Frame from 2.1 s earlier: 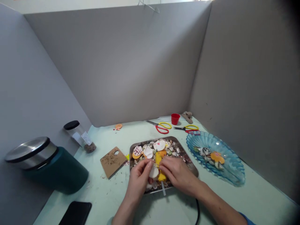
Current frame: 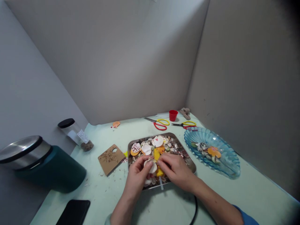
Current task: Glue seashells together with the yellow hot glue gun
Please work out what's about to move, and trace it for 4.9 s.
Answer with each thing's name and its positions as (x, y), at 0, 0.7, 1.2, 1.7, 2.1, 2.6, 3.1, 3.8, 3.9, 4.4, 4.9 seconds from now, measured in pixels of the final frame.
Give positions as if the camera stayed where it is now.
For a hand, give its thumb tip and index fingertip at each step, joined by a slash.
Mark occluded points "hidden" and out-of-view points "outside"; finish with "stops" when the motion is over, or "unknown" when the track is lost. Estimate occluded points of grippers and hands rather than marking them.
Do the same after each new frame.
white seashell craft piece: (151, 166) (151, 166) (150, 166) (150, 164) (149, 164) (150, 164) (149, 164) (151, 166) (151, 166) (151, 166) (143, 161)
left hand: (154, 161)/(153, 159) (154, 162)/(152, 161) (152, 160)/(151, 160) (154, 160)/(152, 157) (153, 160)/(152, 156) (153, 160)/(151, 157) (152, 160)/(152, 157) (154, 162)/(154, 160) (154, 162)/(154, 159) (155, 162)/(155, 158) (146, 157)/(146, 151)
right hand: (158, 161)/(164, 171) (159, 161)/(165, 171) (157, 161)/(161, 170) (158, 162)/(159, 168) (158, 163)/(157, 168) (158, 164)/(156, 167) (158, 165)/(157, 167) (159, 163)/(161, 172) (159, 162)/(161, 172) (158, 162)/(163, 173) (168, 171)/(166, 158)

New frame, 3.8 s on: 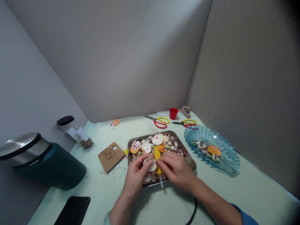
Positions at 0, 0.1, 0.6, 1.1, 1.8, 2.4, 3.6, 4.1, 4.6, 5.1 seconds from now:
yellow hot glue gun: (158, 160) (158, 160) (158, 160) (160, 163) (177, 151) (165, 168) (164, 169) (164, 168) stops
white seashell craft piece: (150, 164) (151, 164) (151, 163) (143, 158) (139, 156) (140, 155) (140, 159) stops
left hand: (154, 160)/(154, 158) (154, 160)/(154, 157) (155, 160)/(155, 156) (146, 155)/(146, 149) (139, 152)/(141, 152) (140, 153)/(142, 152) (142, 154)/(140, 156) (143, 155)/(142, 156) (142, 154)/(142, 153) (142, 155)/(142, 152)
right hand: (159, 160)/(161, 169) (159, 160)/(161, 170) (158, 160)/(163, 171) (168, 168)/(166, 156) (168, 160)/(164, 153) (160, 181)/(165, 176) stops

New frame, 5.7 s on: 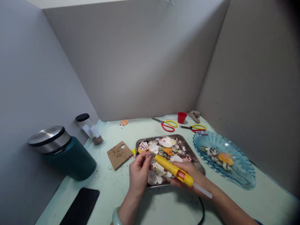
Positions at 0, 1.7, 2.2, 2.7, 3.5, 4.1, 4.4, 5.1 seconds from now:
yellow hot glue gun: (174, 170) hidden hidden (176, 169) (176, 169) (176, 169) (174, 163) (161, 166)

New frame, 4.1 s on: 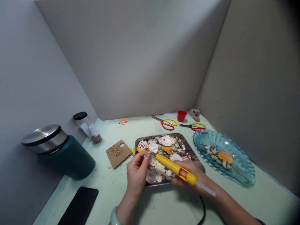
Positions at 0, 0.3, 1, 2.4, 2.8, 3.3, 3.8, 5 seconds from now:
yellow hot glue gun: (175, 168) (174, 162) (160, 165) stops
white seashell craft piece: (150, 158) (147, 156) (150, 159) (158, 163) (159, 163) (160, 164) (158, 163) (160, 165)
left hand: (151, 154)/(150, 152) (147, 152)/(146, 151) (152, 154)/(151, 154) (160, 160)/(157, 161) (162, 160)/(158, 161) (163, 161)/(158, 162) (160, 160)/(156, 159) (162, 161)/(158, 163)
right hand: (169, 180)/(176, 179) (172, 172)/(171, 167) (163, 164)/(162, 158) (166, 158)/(169, 169) (166, 159)/(171, 170) (166, 159)/(172, 170) (165, 161)/(168, 170) (165, 162)/(171, 172)

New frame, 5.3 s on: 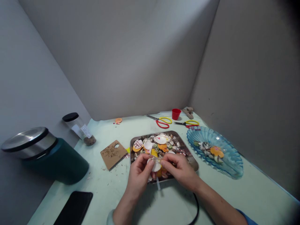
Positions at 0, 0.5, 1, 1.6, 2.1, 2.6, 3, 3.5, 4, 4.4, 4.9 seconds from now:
left hand: (157, 160)/(153, 161) (156, 159)/(154, 160) (153, 158)/(154, 158) (153, 158)/(154, 158) (155, 159)/(153, 158) (156, 159)/(153, 160) (154, 159)/(152, 161) (158, 160)/(154, 153) (159, 161)/(157, 160) (158, 160)/(156, 160) (157, 160)/(155, 163)

